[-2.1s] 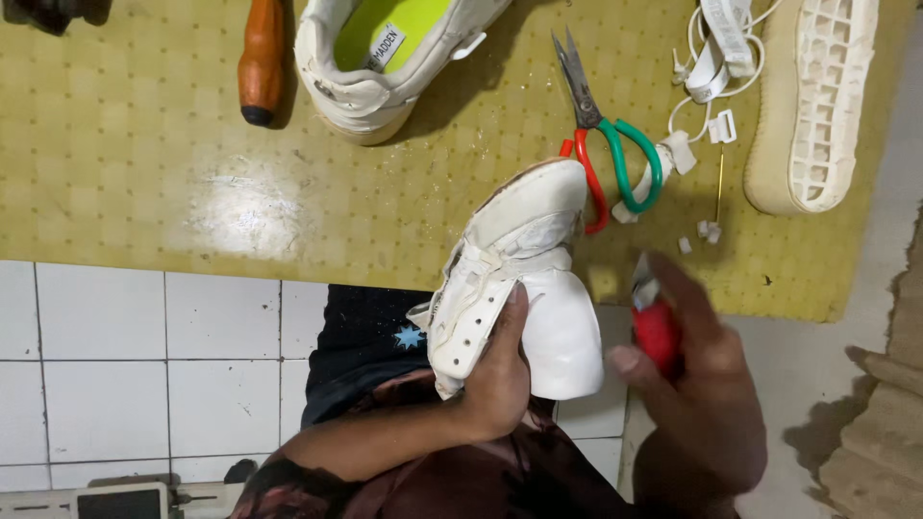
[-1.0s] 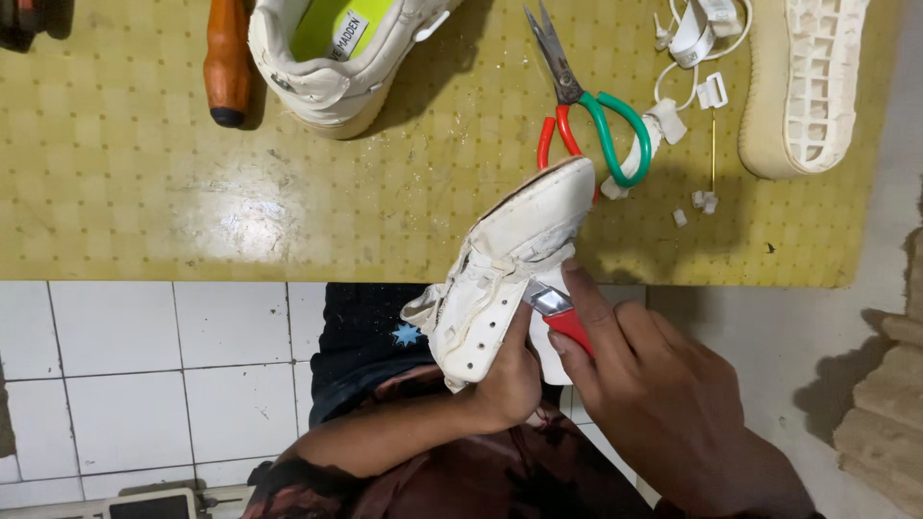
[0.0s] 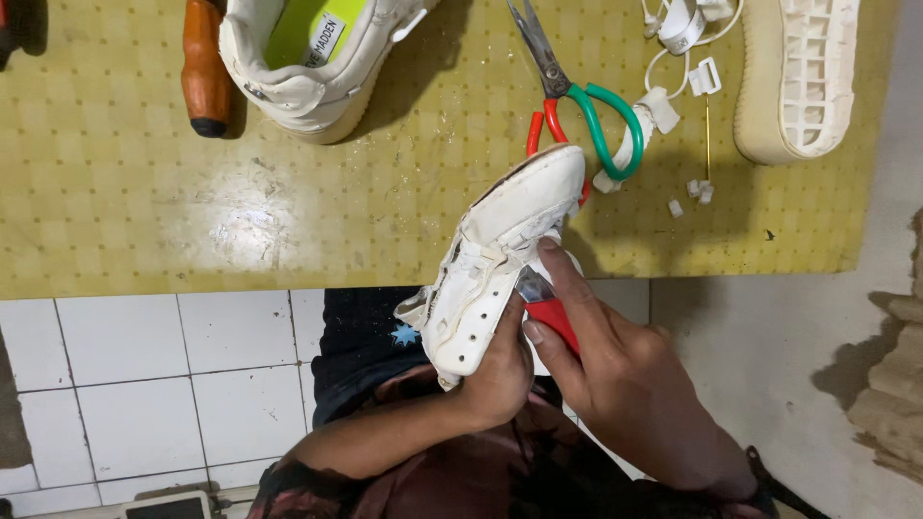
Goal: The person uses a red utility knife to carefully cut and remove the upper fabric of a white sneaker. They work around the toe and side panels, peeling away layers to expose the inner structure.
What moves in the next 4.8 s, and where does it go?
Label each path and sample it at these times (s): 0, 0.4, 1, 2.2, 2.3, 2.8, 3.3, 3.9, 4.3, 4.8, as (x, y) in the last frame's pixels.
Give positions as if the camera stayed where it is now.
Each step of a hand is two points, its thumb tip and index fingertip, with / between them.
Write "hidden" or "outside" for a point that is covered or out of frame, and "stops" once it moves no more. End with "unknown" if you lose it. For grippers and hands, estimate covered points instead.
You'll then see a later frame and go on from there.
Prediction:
white sneaker upper without sole: (490, 257) (494, 258) (495, 262) (496, 266) (500, 267) (499, 263) (502, 267) (507, 262) stops
red utility knife: (552, 317) (563, 315) (550, 319) (563, 322) (571, 317) (568, 327) (571, 326) (579, 317) (580, 324) (588, 315)
white sneaker tongue: (537, 352) (540, 351) (536, 361) (541, 355) (547, 348) (542, 360) (545, 363) (552, 344) (556, 363) (557, 347)
left hand: (527, 308)/(530, 264) (521, 322)/(531, 275) (515, 296)/(525, 253) (533, 304)/(537, 258) (530, 303)/(530, 258) (533, 306)/(541, 265) (531, 298)/(549, 259) (534, 292)/(536, 247) (538, 298)/(538, 256) (538, 324)/(544, 286)
right hand: (532, 337)/(546, 259) (546, 340)/(555, 253) (537, 337)/(552, 258) (550, 344)/(554, 264) (570, 337)/(555, 264) (546, 347)/(568, 265) (551, 350)/(569, 268) (574, 335)/(566, 260) (561, 342)/(583, 262) (585, 334)/(576, 263)

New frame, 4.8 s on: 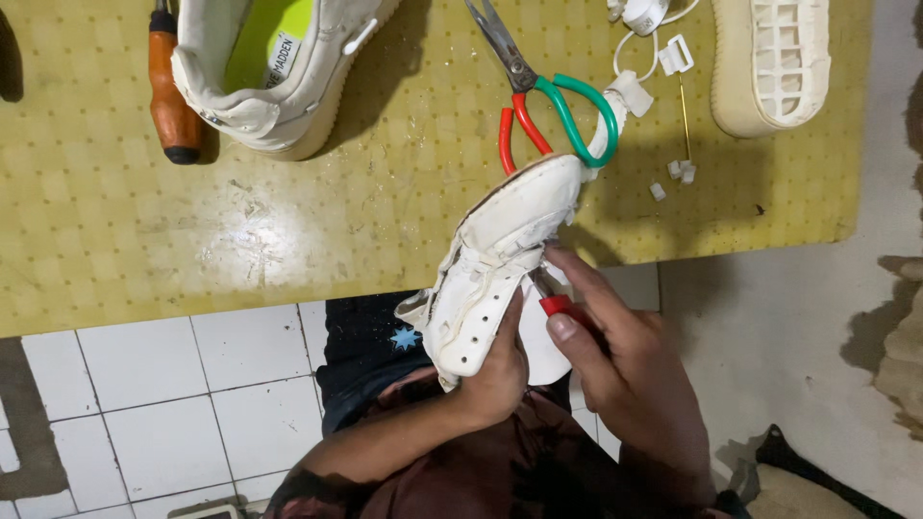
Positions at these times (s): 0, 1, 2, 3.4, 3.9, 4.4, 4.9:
white sneaker upper without sole: (490, 264) (467, 278) (476, 271) (458, 346) (448, 307) (460, 266) (453, 287)
red utility knife: (561, 308) (541, 328) (548, 327) (543, 411) (536, 378) (561, 344) (534, 346)
white sneaker tongue: (541, 342) (522, 362) (528, 358) hidden hidden (523, 336) (522, 341)
left hand: (521, 320)/(523, 281) (500, 311)/(515, 259) (506, 309)/(502, 263) (551, 422)/(538, 387) (492, 355)/(510, 332) (497, 292)/(491, 238) (517, 333)/(520, 323)
right hand: (559, 328)/(547, 257) (538, 354)/(525, 274) (532, 355)/(540, 264) (534, 444)/(559, 356) (538, 409)/(516, 318) (553, 336)/(522, 257) (521, 375)/(528, 278)

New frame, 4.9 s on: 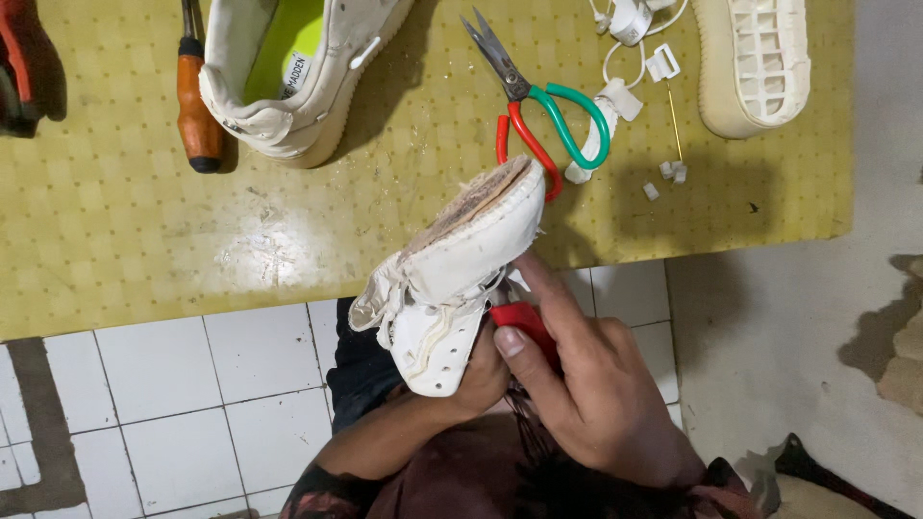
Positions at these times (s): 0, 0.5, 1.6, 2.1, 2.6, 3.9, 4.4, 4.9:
white sneaker upper without sole: (450, 278) (448, 265) (410, 272) (424, 247) (424, 222) (464, 251) (429, 224) (399, 212)
red utility knife: (522, 324) (547, 339) (578, 386) (540, 301) (559, 297) (589, 271) (596, 272) (531, 269)
white sneaker tongue: (515, 326) (514, 331) (504, 330) (481, 317) (469, 316) (506, 310) (476, 319) (433, 301)
left hand: (510, 319)/(515, 312) (491, 297)/(502, 256) (475, 338)/(462, 302) (488, 281)/(494, 261) (465, 267)/(460, 227) (499, 291)/(492, 259) (467, 264)/(460, 229) (436, 266)/(452, 240)
right hand: (510, 351)/(516, 262) (537, 328)/(508, 258) (528, 412)/(535, 322) (493, 316)/(501, 304) (496, 276)/(508, 272) (531, 244)/(572, 271) (520, 250)/(544, 206) (469, 251)/(495, 222)

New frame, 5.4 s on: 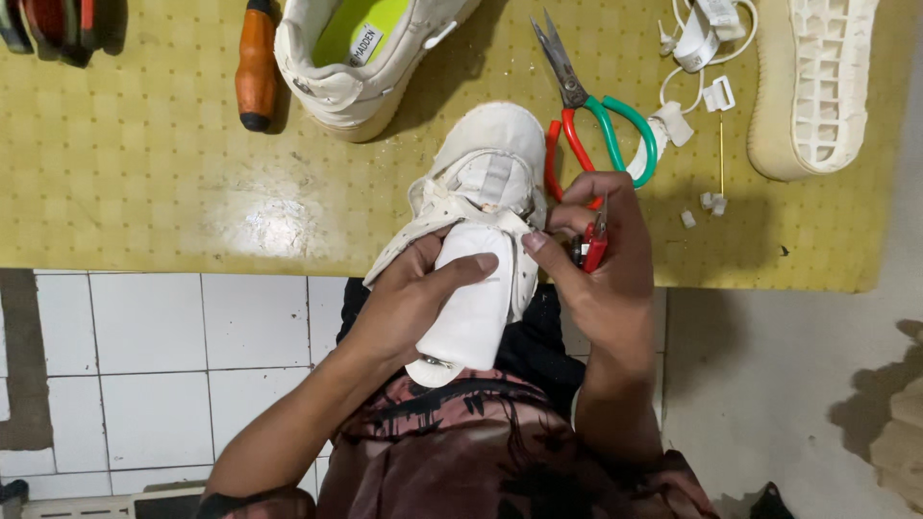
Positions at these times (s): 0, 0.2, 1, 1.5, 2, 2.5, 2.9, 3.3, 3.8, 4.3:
white sneaker upper without sole: (469, 213) (475, 215) (487, 220) (488, 228) (496, 233) (495, 239) (495, 233) (497, 231) (503, 225) (498, 210)
red utility knife: (594, 245) (595, 250) (570, 290) (574, 294) (571, 290) (570, 290) (574, 275) (578, 272) (571, 251) (593, 289)
white sneaker tongue: (470, 297) (464, 301) (529, 301) (536, 308) (542, 311) (548, 314) (551, 309) (556, 307) (562, 303) (533, 292)
left hand: (493, 266)/(503, 239) (496, 269)/(510, 247) (521, 243)/(531, 211) (528, 250)/(545, 212) (530, 254)/(546, 216) (529, 257)/(553, 224) (525, 255)/(542, 223) (530, 252)/(545, 223) (538, 254)/(549, 216) (521, 254)/(526, 236)
right hand: (529, 242)/(571, 212) (533, 242)/(573, 222) (564, 321)/(574, 251) (563, 322)/(577, 252) (559, 318)/(575, 281) (557, 317)/(574, 268) (585, 292)/(566, 237) (587, 287)/(566, 235) (576, 278)/(571, 227) (544, 330)/(590, 222)

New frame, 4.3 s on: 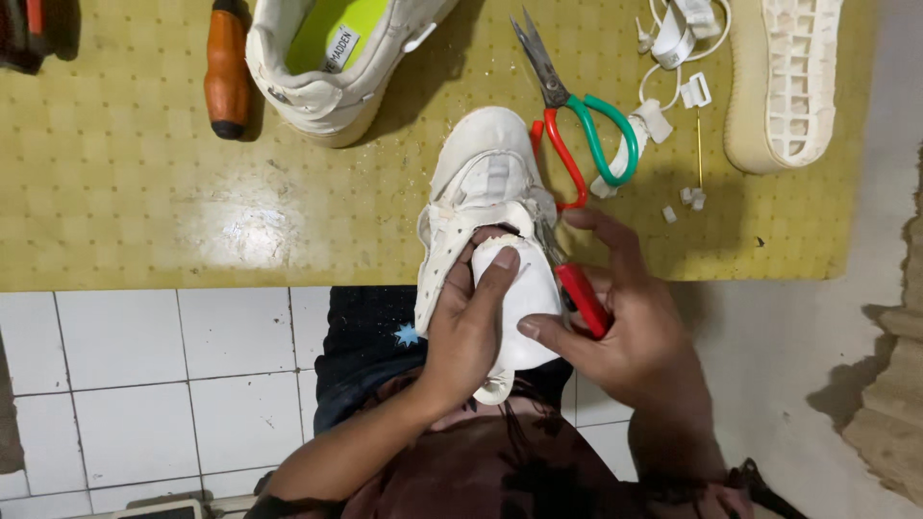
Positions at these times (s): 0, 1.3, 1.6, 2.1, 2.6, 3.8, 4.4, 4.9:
white sneaker upper without sole: (483, 219) (431, 263) (425, 266) (435, 258) (428, 249) (423, 233) (429, 239) (410, 271)
red utility knife: (580, 296) (592, 247) (594, 249) (600, 297) (558, 315) (544, 257) (566, 272) (522, 298)
white sneaker tongue: (522, 303) (539, 137) stops
left hand: (508, 263)/(511, 244) (434, 329)/(443, 295) (443, 332)/(442, 280) (422, 273)/(433, 287) (432, 275)/(448, 276) (455, 280)/(452, 248) (435, 292)/(444, 289) (419, 314)/(426, 317)
right hand: (533, 338)/(575, 229) (515, 254)/(601, 205) (514, 247)/(595, 217) (533, 253)/(618, 270) (494, 279)/(502, 284) (494, 250)/(561, 214) (517, 263)/(597, 205) (451, 312)/(541, 226)

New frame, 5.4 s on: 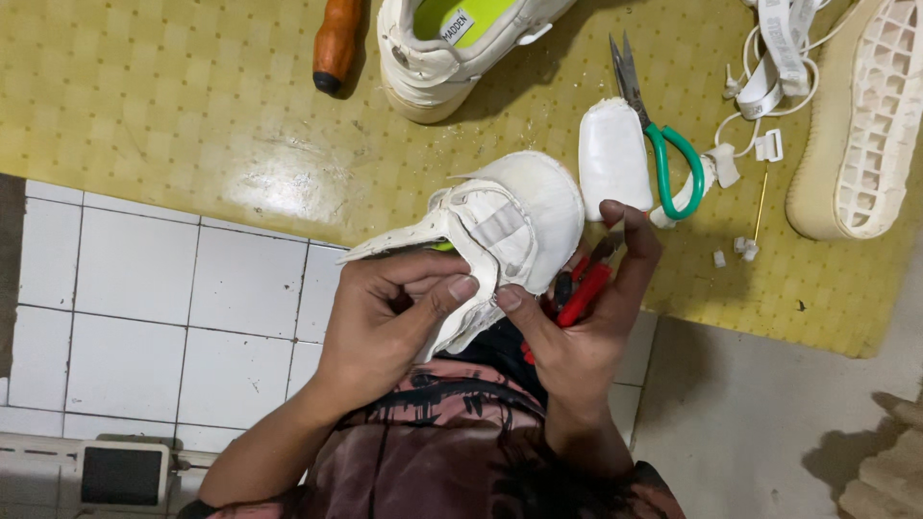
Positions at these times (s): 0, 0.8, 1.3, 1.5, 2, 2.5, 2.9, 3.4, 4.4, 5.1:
white sneaker upper without sole: (479, 245) (475, 256) (469, 235) (473, 240) (468, 237) (469, 239) (461, 249) (463, 249) (459, 237) (445, 241)
red utility knife: (581, 294) (573, 291) (575, 346) (561, 329) (550, 308) (539, 288) (543, 270) (544, 266) (531, 260) (526, 257)
left hand: (475, 291)/(479, 288) (485, 304)/(484, 300) (477, 274)/(470, 290) (480, 271)/(475, 281) (479, 256)/(470, 276) (478, 247)/(476, 268) (445, 266)/(470, 245) (464, 288)/(468, 241) (445, 305)/(434, 236) (412, 279)/(434, 235)
right hand: (507, 292)/(613, 223) (508, 287)/(599, 226) (515, 309)/(615, 294) (493, 297)/(590, 286) (484, 286)/(586, 255) (476, 287)/(590, 220) (472, 276)/(574, 203) (496, 270)/(578, 190) (462, 280)/(562, 189) (455, 276)/(560, 187)

